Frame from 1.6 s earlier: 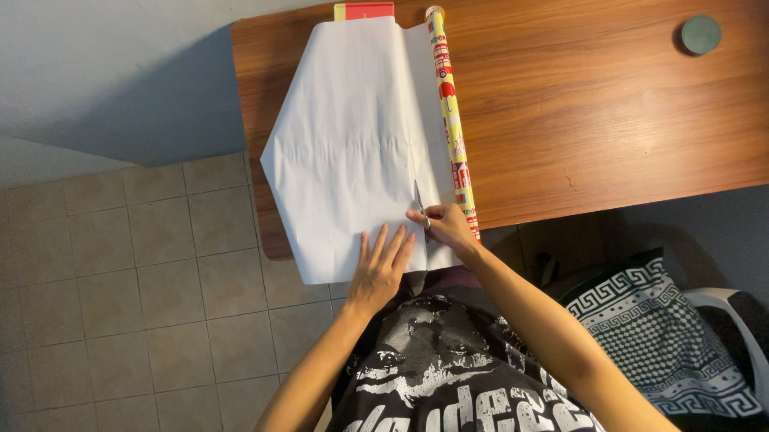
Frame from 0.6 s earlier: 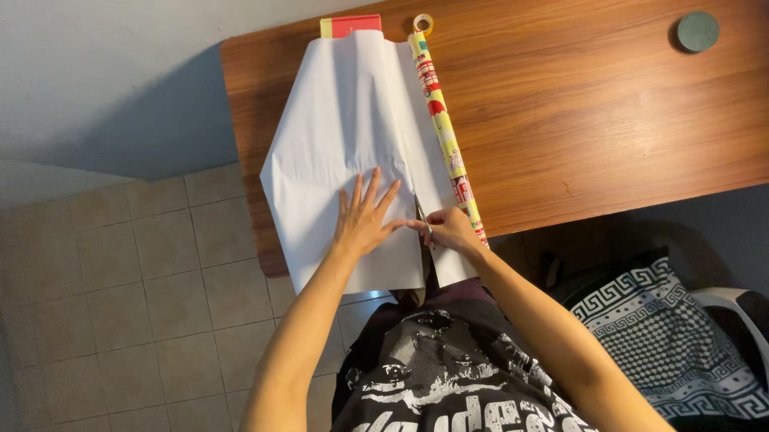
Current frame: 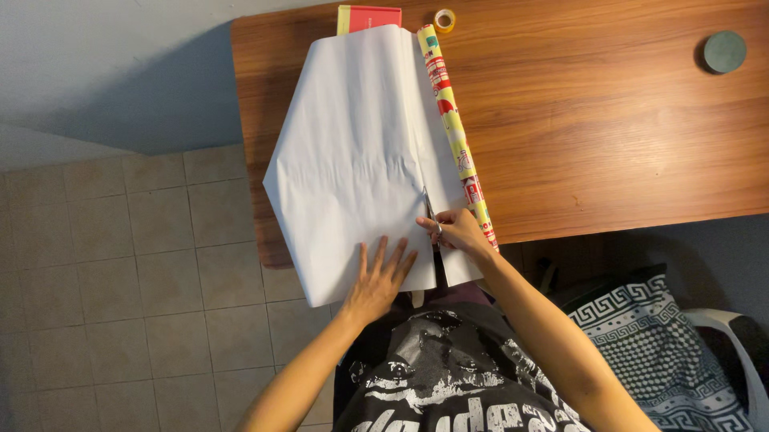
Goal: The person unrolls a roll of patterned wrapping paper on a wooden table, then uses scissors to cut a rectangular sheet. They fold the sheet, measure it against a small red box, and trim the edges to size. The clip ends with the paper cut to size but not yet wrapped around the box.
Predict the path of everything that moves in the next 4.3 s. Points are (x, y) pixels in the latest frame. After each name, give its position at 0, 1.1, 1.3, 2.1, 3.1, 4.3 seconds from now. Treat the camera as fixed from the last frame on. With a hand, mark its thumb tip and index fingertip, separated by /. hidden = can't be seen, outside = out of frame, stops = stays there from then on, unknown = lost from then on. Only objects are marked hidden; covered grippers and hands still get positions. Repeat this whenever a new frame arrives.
small metal scissors: (433, 217) (437, 207) (438, 213) (428, 216) (440, 209) (439, 190)
left hand: (397, 292)/(416, 250) (415, 297)/(413, 253) (403, 223)/(394, 184) (415, 299)/(411, 232) (397, 270)/(426, 244) (407, 270)/(426, 246)
right hand: (420, 220)/(431, 235) (424, 211)/(435, 226) (425, 219)/(436, 227) (413, 216)/(425, 230) (425, 209)/(438, 226) (424, 194)/(435, 208)

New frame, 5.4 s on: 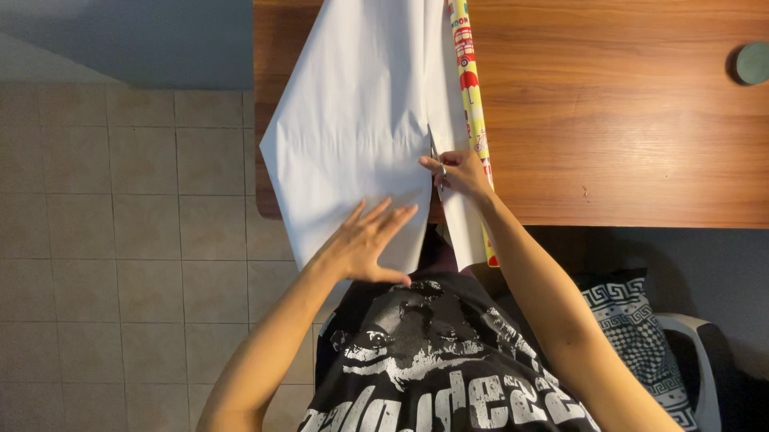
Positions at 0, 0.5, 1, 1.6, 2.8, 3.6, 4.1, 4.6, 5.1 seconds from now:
small metal scissors: (436, 156) (431, 162) (434, 178) (469, 167) (484, 151) (491, 161) (482, 158) (475, 154) (472, 152)
sheet of wrapping paper with white back: (353, 138) (348, 148) (363, 170) (372, 149) (432, 198) (441, 203) (438, 206) (437, 209) (432, 210)
left hand: (408, 276)/(412, 206) (422, 198)/(396, 126) (401, 94)/(383, 55) (370, 3)/outside (339, 160)/(338, 112) (340, 158)/(343, 108) (343, 161)/(346, 110) (346, 160)/(350, 109) (352, 162)/(356, 111)
right hand: (422, 160)/(434, 177) (415, 167)/(429, 186) (422, 191)/(439, 200) (455, 188)/(472, 184) (480, 178)/(497, 149) (487, 188)/(513, 158) (481, 186)/(506, 156) (477, 182)/(503, 153) (475, 179)/(499, 150)

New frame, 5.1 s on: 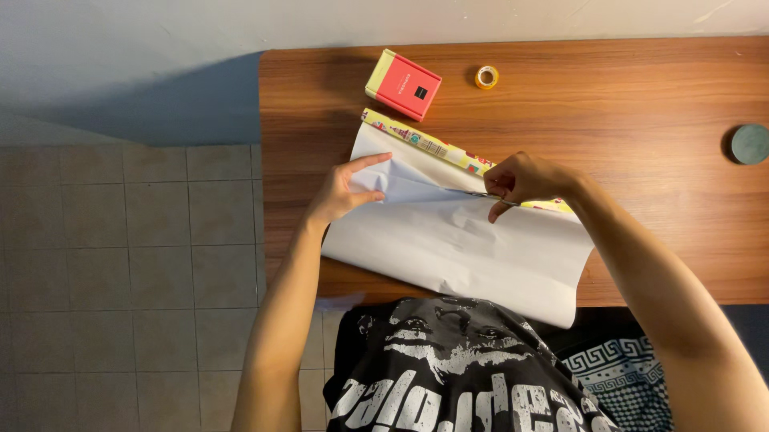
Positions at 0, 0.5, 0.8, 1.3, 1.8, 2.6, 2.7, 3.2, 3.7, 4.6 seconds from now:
small metal scissors: (488, 196) (481, 195) (476, 196) (469, 193) (462, 192) (456, 194) (456, 194) (464, 194) (453, 197) (445, 197)
sheet of wrapping paper with white back: (454, 244) (452, 245) (450, 248) (451, 246) (454, 246) (461, 249) (461, 249) (464, 250) (468, 252) (470, 252)
left hand: (383, 199)/(390, 156) (385, 202)/(392, 158) (387, 204)/(394, 159) (389, 205)/(394, 160) (394, 205)/(400, 160) (402, 210)/(410, 164) (404, 210)/(411, 164) (399, 194)/(406, 165) (406, 201)/(414, 170) (414, 207)/(421, 175)
right hand: (491, 219)/(511, 194) (485, 216)/(506, 191) (481, 213)/(502, 193) (472, 215)/(492, 189) (467, 217)/(484, 193) (460, 217)/(483, 193) (459, 217)/(482, 193) (466, 216)/(488, 192) (456, 220)/(478, 199) (450, 220)/(474, 198)

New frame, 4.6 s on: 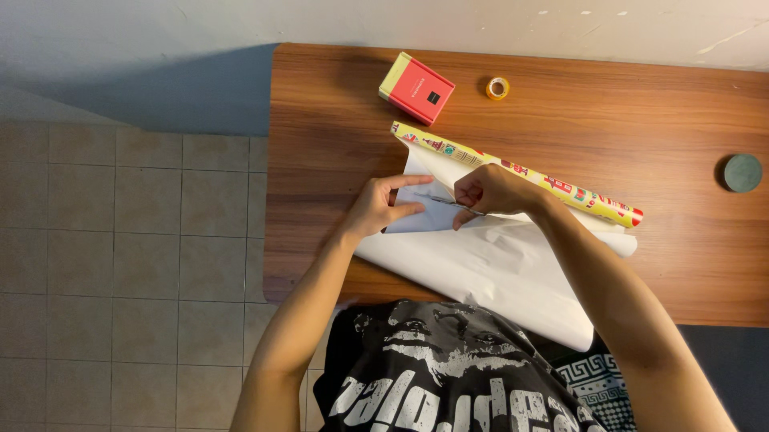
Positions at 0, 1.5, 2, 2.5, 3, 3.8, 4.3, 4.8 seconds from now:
small metal scissors: (452, 204) (549, 148) (519, 165) (689, 226) outside (569, 110) (556, 98) (556, 117)
roll of yellow patterned wrapping paper: (514, 170) (514, 170) (525, 172) (687, 221) outside (716, 222) stops
sheet of wrapping paper with white back: (475, 260) (463, 240) (449, 242) (419, 229) (420, 227) (412, 211) (411, 209) (421, 209)
left hand: (422, 212)/(430, 180) (368, 179)/(365, 122) (419, 279)/(436, 225) (384, 259)/(410, 222) (387, 255)/(399, 220) (362, 242)/(348, 226) (326, 242)/(295, 243) (303, 224)/(285, 214)
right hand: (456, 228)/(480, 207) (527, 168)/(543, 148) (501, 186)/(507, 163) (621, 236)/(640, 222) (747, 242)/(760, 241) (574, 122)/(577, 117) (569, 110)/(567, 114) (517, 294)/(521, 296)

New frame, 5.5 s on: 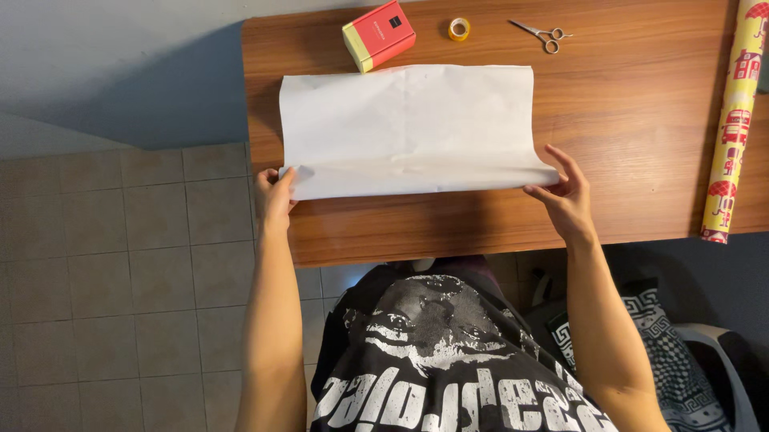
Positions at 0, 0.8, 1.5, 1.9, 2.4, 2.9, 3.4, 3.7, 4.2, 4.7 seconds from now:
sheet of wrapping paper with white back: (408, 132) (406, 138) (404, 132) (403, 131) (404, 132) (416, 136) (416, 139) (413, 150) (423, 172) (420, 164)
left hand: (291, 167)/(281, 171) (321, 213)/(298, 190) (400, 201)/(381, 165) (400, 201)/(380, 166) (402, 203)/(384, 168) (395, 185)/(373, 154) (348, 185)/(323, 157) (400, 189)/(399, 156) (350, 119)/(308, 86) (376, 157)/(366, 107)
right hand: (526, 186)/(545, 143) (518, 197)/(529, 184) (433, 203)/(420, 176) (426, 173)/(427, 141) (430, 173)/(437, 140) (412, 177)/(411, 148) (413, 184)/(411, 154) (415, 186)/(404, 168) (424, 209)/(412, 181) (399, 134)/(402, 93)

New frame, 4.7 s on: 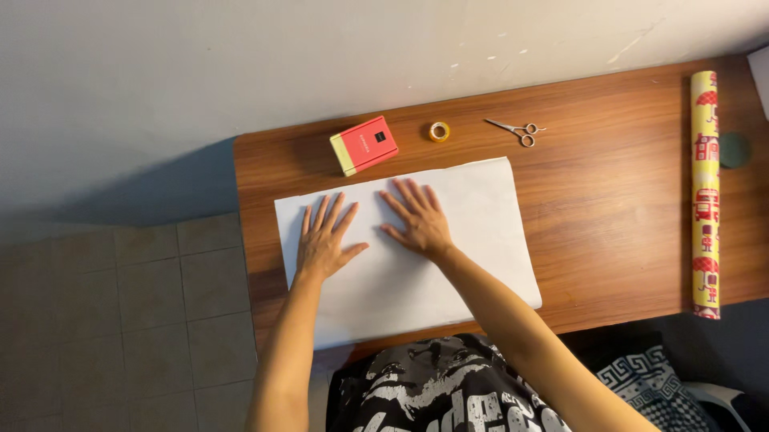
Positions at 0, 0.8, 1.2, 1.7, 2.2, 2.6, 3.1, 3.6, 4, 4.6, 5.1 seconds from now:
sheet of wrapping paper with white back: (406, 250) (406, 237) (411, 237) (416, 241) (425, 269) (418, 257) (409, 234) (403, 219) (409, 240) (415, 268) (381, 253)
left hand: (367, 245)/(355, 203) (312, 216)/(280, 206) (309, 212)/(292, 207) (257, 271)/(253, 262) (289, 297)/(312, 292) (408, 276)/(417, 265) (418, 242)/(408, 197) (416, 256)/(397, 185) (359, 287)/(339, 241) (423, 284)/(420, 267) (362, 201)/(357, 171)
right hand: (385, 224)/(386, 190) (489, 194)/(515, 172) (493, 191)/(508, 180) (578, 220)/(577, 208) (532, 261)/(517, 249) (430, 270)/(427, 246) (427, 298)/(422, 261) (429, 194)/(436, 156) (498, 245)/(483, 222) (512, 238)/(492, 234) (487, 271)/(487, 274)

